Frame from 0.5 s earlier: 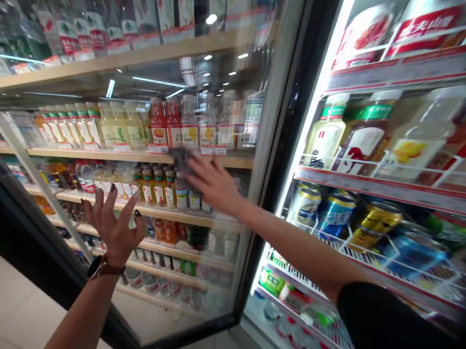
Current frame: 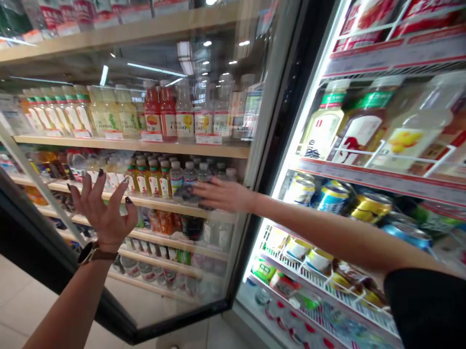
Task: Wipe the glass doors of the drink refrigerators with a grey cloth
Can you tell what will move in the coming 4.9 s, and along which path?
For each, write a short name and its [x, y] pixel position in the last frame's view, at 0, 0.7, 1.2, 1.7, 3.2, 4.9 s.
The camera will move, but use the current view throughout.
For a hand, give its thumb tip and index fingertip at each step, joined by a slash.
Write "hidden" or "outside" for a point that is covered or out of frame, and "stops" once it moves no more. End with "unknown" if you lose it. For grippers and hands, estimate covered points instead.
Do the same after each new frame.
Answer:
dark grey cloth: [192, 195] [239, 113] [196, 111] [162, 186] [166, 227] [189, 208]
left hand: [132, 204]/[127, 181] [132, 202]/[129, 179] [134, 200]/[129, 178] [136, 199]/[129, 179] [135, 198]/[129, 179] [130, 195]/[129, 180]
right hand: [210, 202]/[196, 202] [225, 155]/[216, 136] [204, 146]/[188, 131] [183, 183]/[167, 184] [179, 208]/[172, 194] [205, 215]/[186, 213]

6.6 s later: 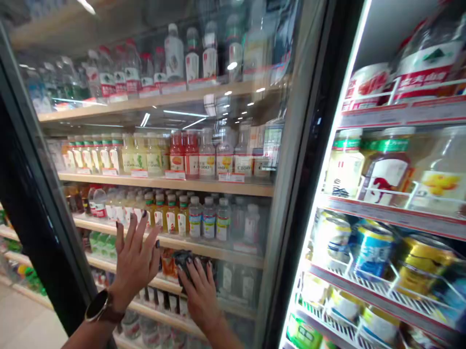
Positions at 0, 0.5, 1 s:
dark grey cloth: [188, 266] [136, 251] [117, 227]
glass refrigerator door: [171, 179] [153, 180] [151, 182]
left hand: [156, 242]/[159, 223] [107, 253]/[101, 243] [105, 254]/[89, 243]
right hand: [193, 275]/[176, 258] [145, 268]/[125, 250] [134, 245]/[113, 223]

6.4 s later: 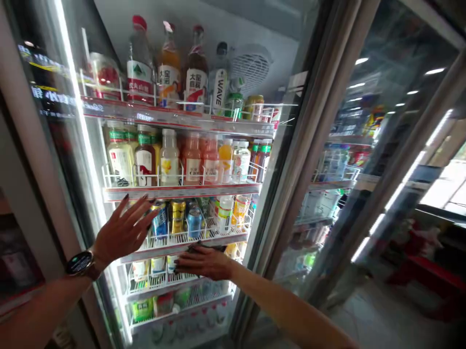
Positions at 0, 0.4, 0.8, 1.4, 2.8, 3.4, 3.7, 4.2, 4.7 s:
dark grey cloth: hidden [180, 162] [166, 178] [153, 207] [173, 211] [209, 235] [231, 239] [225, 290] [217, 259]
left hand: [146, 223]/[161, 212] [137, 229]/[149, 215] [121, 235]/[125, 220] [120, 236]/[123, 222] [119, 236]/[120, 223] [129, 236]/[133, 224] unknown

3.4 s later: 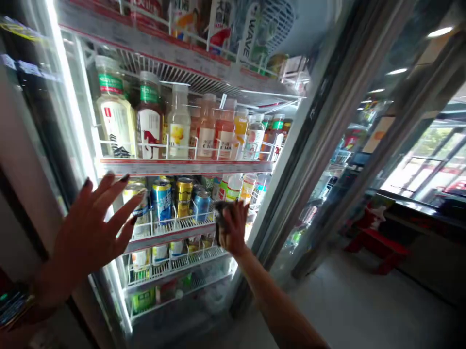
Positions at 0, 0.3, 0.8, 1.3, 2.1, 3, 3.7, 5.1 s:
dark grey cloth: [224, 219] [248, 222] [232, 275] [233, 244] [208, 280] [194, 297] [173, 277] [179, 303]
right hand: [219, 230]/[217, 215] [246, 230]/[251, 217] [229, 281]/[232, 276] [224, 251]/[231, 243] [208, 286]/[208, 280] [240, 268]/[250, 263] [239, 268]/[251, 262] [237, 279]/[243, 276]

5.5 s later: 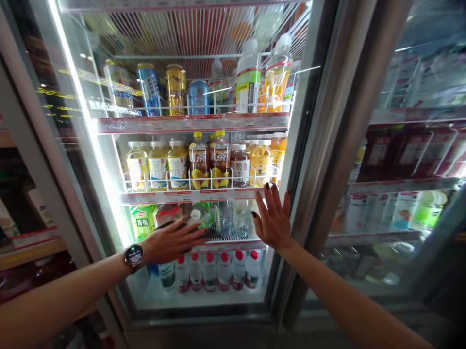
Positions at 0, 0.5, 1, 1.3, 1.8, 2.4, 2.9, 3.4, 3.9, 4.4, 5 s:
dark grey cloth: [186, 238] [169, 144] [211, 172] [246, 223] [233, 128] [194, 185] [185, 266] [191, 219] [152, 151] [170, 238] [204, 255]
left hand: [184, 247]/[202, 244] [185, 168]/[188, 138] [207, 192]/[227, 176] [245, 224]/[263, 207] [238, 159]/[256, 130] [193, 203]/[211, 191] [177, 263]/[194, 272] [184, 235]/[198, 223] [161, 178]/[169, 155] [170, 248]/[187, 244] [194, 258]/[215, 260]
right hand: [254, 213]/[257, 195] [256, 214]/[257, 195] [261, 222]/[272, 204] [267, 224]/[280, 207] [260, 226]/[275, 205] [264, 224]/[273, 206] [260, 224]/[273, 206] [260, 225]/[272, 206] [260, 225]/[272, 207] [257, 227]/[263, 206] [247, 224]/[260, 204]

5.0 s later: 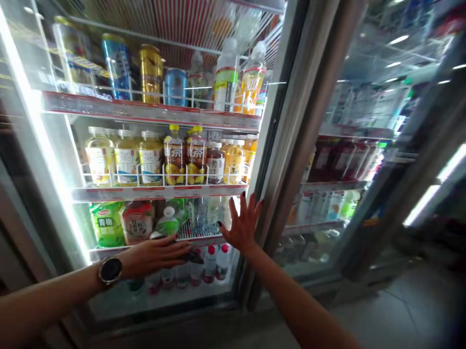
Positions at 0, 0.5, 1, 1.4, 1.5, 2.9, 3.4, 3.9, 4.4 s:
dark grey cloth: [175, 253] [199, 193] [164, 106] [162, 264] [143, 238] [194, 185] [237, 174] [140, 172] [201, 215]
left hand: [164, 257]/[186, 257] [195, 214]/[212, 198] [170, 142]/[185, 113] [155, 255]/[179, 255] [134, 240]/[159, 245] [190, 202]/[198, 179] [134, 202]/[148, 184] [119, 191]/[113, 166] [126, 194]/[132, 175]
right hand: [219, 220]/[231, 200] [219, 219]/[231, 199] [221, 218]/[232, 200] [221, 220]/[231, 202] [221, 220]/[231, 202] [187, 210]/[203, 183] [225, 179]/[225, 156] [136, 200]/[121, 177] [200, 221]/[194, 203]

